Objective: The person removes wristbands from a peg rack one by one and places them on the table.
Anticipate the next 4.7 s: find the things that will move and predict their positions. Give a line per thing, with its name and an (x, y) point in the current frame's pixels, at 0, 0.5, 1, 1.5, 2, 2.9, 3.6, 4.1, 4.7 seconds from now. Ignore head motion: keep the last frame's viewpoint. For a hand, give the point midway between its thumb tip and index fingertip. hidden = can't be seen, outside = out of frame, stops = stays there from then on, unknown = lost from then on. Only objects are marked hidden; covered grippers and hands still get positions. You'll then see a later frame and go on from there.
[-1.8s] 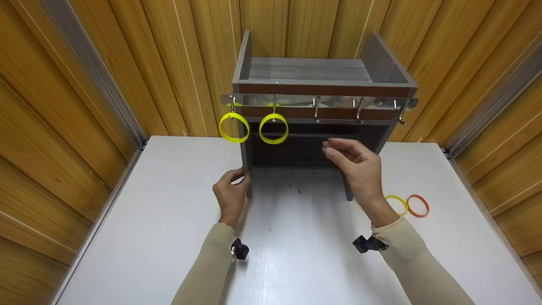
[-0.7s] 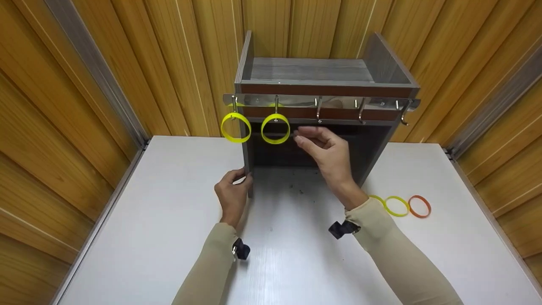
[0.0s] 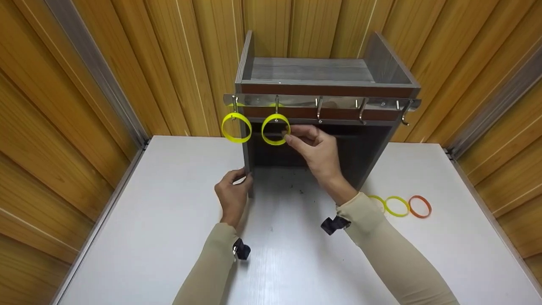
yellow wristband: (276, 130) (276, 131) (280, 133) (296, 141) (315, 150) (345, 162) (374, 173) (395, 180) (417, 195)
right hand: (291, 137) (293, 134) (299, 136) (315, 145) (333, 154) (362, 168) (391, 180) (412, 187) (435, 201)

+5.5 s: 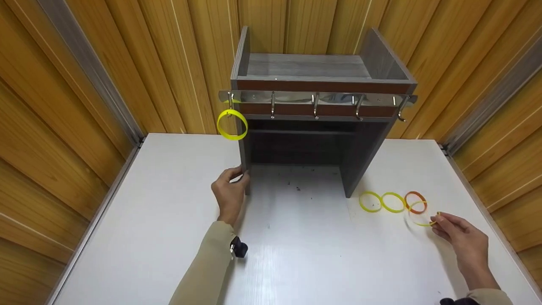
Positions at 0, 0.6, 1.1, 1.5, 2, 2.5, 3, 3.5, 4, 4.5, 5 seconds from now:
yellow wristband: (423, 213) (425, 224) stops
right hand: (440, 217) (440, 227) (441, 224) (444, 224) (442, 219) (432, 201) (417, 188) (397, 177) (376, 169) (356, 162) (338, 157)

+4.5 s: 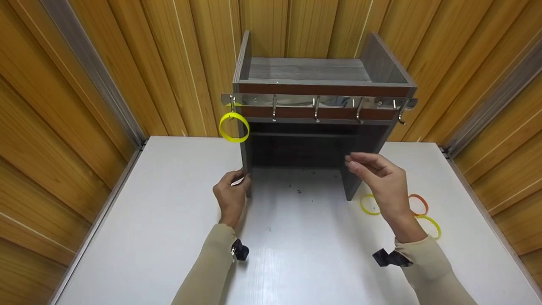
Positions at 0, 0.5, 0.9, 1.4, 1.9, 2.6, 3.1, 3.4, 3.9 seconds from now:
right hand: (356, 165) (339, 160) (327, 154) (310, 147) (292, 142) (273, 134) (260, 131) (253, 131) (249, 132)

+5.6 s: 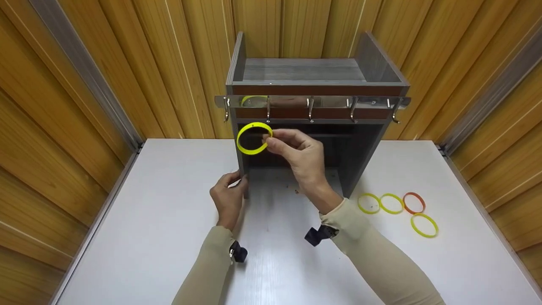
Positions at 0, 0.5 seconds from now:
yellow wristband: (255, 138) (277, 141)
right hand: (273, 141) (295, 144)

